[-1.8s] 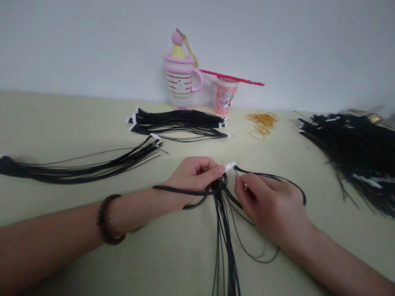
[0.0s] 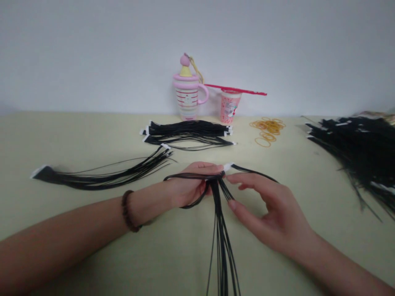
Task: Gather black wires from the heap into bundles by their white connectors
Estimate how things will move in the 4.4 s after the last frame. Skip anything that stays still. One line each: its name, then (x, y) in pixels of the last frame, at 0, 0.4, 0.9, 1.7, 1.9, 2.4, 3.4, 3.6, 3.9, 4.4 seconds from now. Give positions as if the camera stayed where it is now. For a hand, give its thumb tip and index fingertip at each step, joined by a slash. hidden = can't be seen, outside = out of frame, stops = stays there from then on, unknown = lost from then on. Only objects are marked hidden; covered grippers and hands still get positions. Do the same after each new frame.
black wire bundle with white connectors: (216, 187) (220, 194) (223, 196) (223, 199) (223, 199) (221, 194) (219, 186) (219, 185) (220, 188) (222, 190)
left hand: (226, 168)/(225, 175) (231, 177)/(233, 183) (233, 177)/(231, 183) (232, 179)/(233, 184) (233, 178)/(233, 185) (231, 176)/(230, 182) (224, 167)/(224, 169) (224, 168)/(224, 170) (227, 166)/(227, 174) (230, 170)/(229, 177)
right hand: (235, 201)/(229, 185) (233, 205)/(226, 200) (236, 200)/(230, 198) (234, 204)/(232, 204) (233, 205)/(231, 204) (243, 212)/(239, 210) unknown

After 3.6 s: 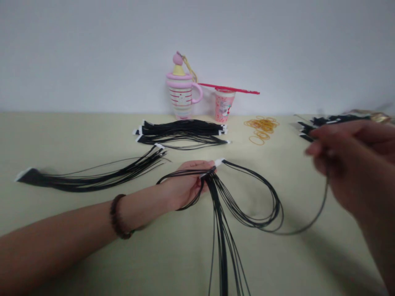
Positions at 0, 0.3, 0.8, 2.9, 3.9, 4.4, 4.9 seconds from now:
black wire bundle with white connectors: (212, 183) (213, 186) (215, 188) (203, 175) stops
left hand: (217, 166)/(217, 168) (220, 164)/(220, 172) (223, 168)/(223, 175) (208, 158)/(207, 162) (212, 161)/(212, 167) (213, 160)/(212, 164) (213, 158)/(211, 162)
right hand: (335, 138)/(308, 144) (238, 184)/(244, 198) (236, 181)/(242, 195) unknown

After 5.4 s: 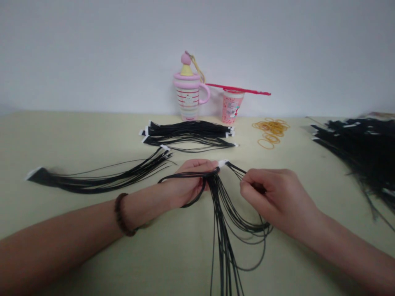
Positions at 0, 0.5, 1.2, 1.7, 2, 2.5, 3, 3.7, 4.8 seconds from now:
black wire bundle with white connectors: (214, 183) (214, 185) (216, 188) (218, 192) (220, 193) (212, 183) (209, 179) (210, 181) (214, 183)
left hand: (221, 164)/(221, 168) (222, 164)/(221, 168) (224, 167)/(219, 175) (226, 171)/(219, 181) (227, 173)/(220, 183) (220, 163)/(218, 167) (216, 161)/(214, 164) (216, 163)/(215, 165) (220, 163)/(218, 167)
right hand: (246, 186)/(248, 198) (244, 185)/(249, 199) (244, 192)/(252, 204) (242, 187)/(247, 194) (235, 185)/(233, 190) (229, 214)/(226, 216) (226, 219)/(236, 217) (221, 208)/(223, 205) unknown

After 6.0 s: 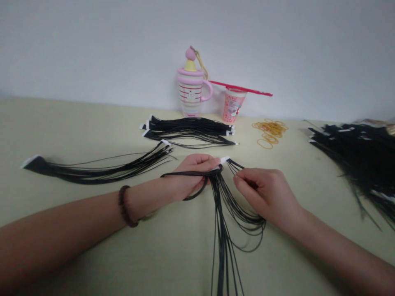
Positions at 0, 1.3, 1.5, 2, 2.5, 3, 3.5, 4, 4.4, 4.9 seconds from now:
right hand: (239, 181)/(246, 194) (229, 194)/(221, 189) (224, 197)/(221, 191) (233, 228)/(226, 225) (230, 200)/(228, 184) (225, 194)/(221, 193) (232, 196)/(226, 192) (341, 109)/(334, 132) (288, 133)/(283, 141) (242, 175)/(233, 168)

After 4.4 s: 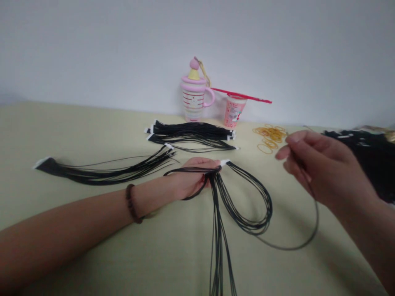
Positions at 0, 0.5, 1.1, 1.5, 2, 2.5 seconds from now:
black wire bundle with white connectors: (214, 181) (216, 183) (217, 186) stops
left hand: (224, 164)/(222, 169) (225, 164)/(223, 171) (224, 164)/(223, 173) (225, 165)/(222, 175) (225, 166)/(220, 176) (225, 166)/(218, 178)
right hand: (284, 140)/(280, 147) (242, 179)/(233, 172) (238, 178)/(238, 182) (240, 178)/(239, 183) (242, 179)/(240, 185) (241, 180)/(242, 186)

